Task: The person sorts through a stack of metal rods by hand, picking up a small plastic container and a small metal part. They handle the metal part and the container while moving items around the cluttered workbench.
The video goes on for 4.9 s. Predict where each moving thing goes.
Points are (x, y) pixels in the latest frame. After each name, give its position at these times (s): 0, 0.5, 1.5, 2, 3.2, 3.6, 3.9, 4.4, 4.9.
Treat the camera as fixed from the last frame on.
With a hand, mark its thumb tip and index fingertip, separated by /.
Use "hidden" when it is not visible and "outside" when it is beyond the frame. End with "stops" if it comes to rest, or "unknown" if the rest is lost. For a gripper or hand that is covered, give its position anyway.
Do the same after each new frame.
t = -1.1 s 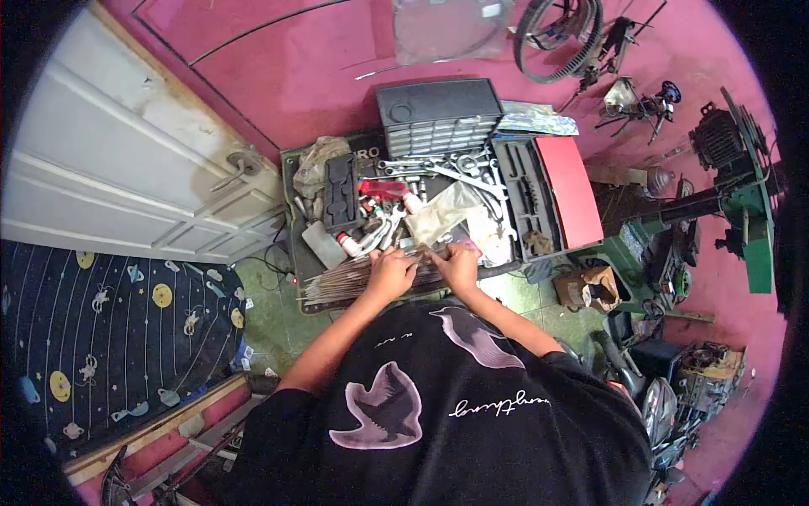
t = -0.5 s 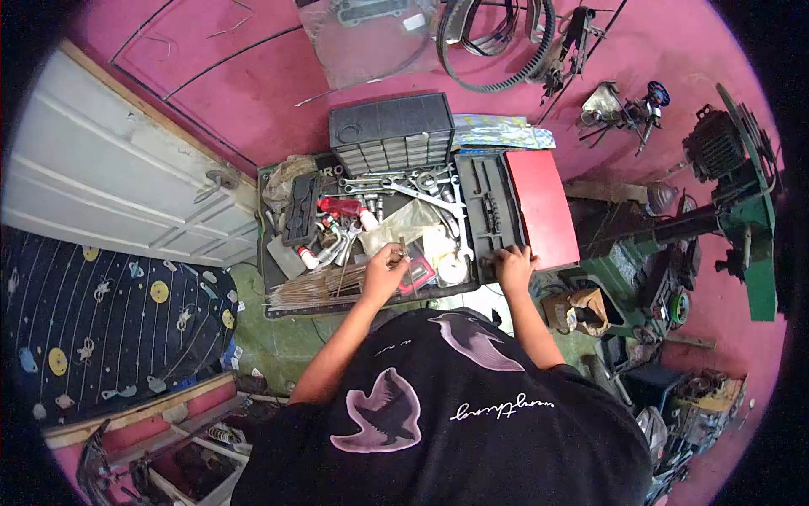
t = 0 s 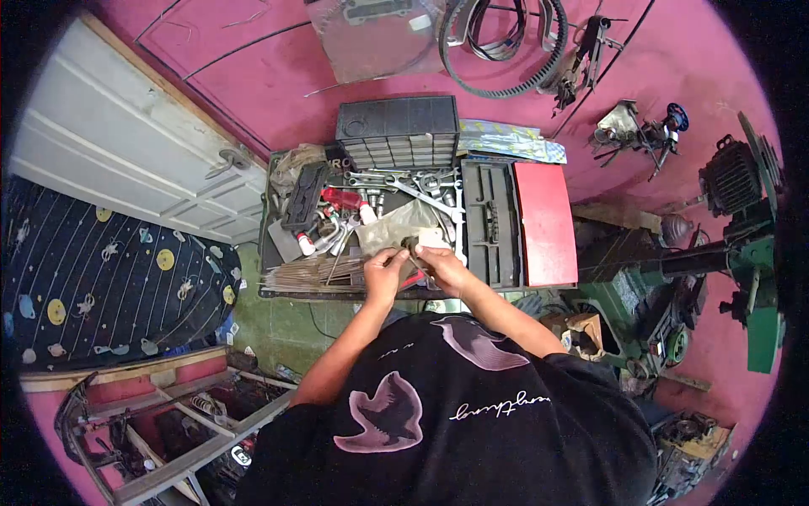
bundle of thin metal rods: (322, 275) (322, 275) (322, 275) (321, 273) (316, 272) (310, 270) (305, 273) (312, 271) (300, 269)
small brownish metal part: (411, 247) (419, 281) (492, 258) stops
small red and clear plastic container: (412, 275) (412, 275) (393, 277) (394, 268) stops
left hand: (403, 254)/(404, 250) (362, 248)/(365, 251) (375, 287)/(370, 285) (331, 276)/(323, 265) (313, 274)/(321, 264) (316, 277)/(312, 257) (332, 277)/(330, 268) (327, 268)/(329, 265) (344, 265)/(338, 255)
right hand: (418, 250)/(407, 255) (417, 275)/(413, 270) (396, 266)/(397, 265) (389, 246)/(391, 246) (361, 265)/(362, 258) (357, 270)/(358, 254) (359, 277)/(357, 255) (364, 268)/(361, 255) (350, 248)/(351, 239)

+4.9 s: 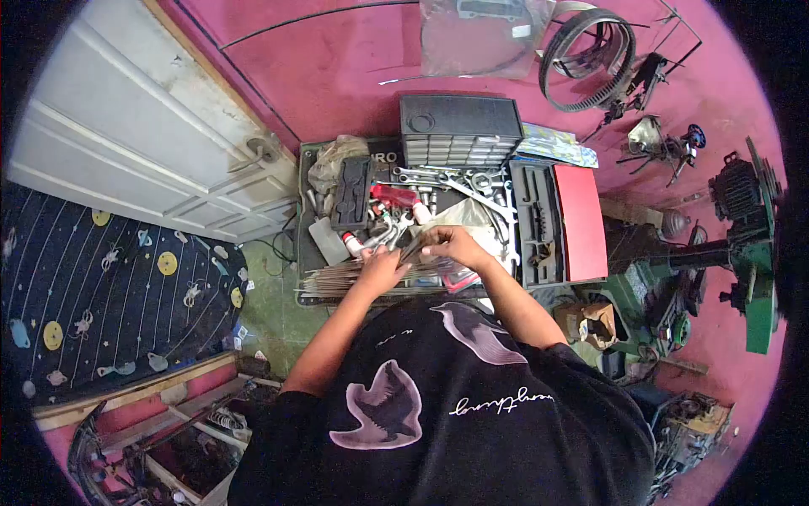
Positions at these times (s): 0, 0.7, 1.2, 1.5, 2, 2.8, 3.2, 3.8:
left hand: (408, 268)/(398, 257) (450, 216)/(452, 207) (450, 224)/(444, 211) (417, 263)/(413, 255) (401, 274)/(399, 269) (377, 278)/(378, 267) (345, 275)/(343, 267) (342, 277)/(342, 271)
right hand: (423, 250)/(419, 241) (450, 213)/(455, 194) (456, 208)/(455, 212) (439, 248)/(437, 251) (423, 267)/(424, 260) (415, 267)/(420, 257) (388, 260)/(388, 248) (364, 276)/(364, 270)

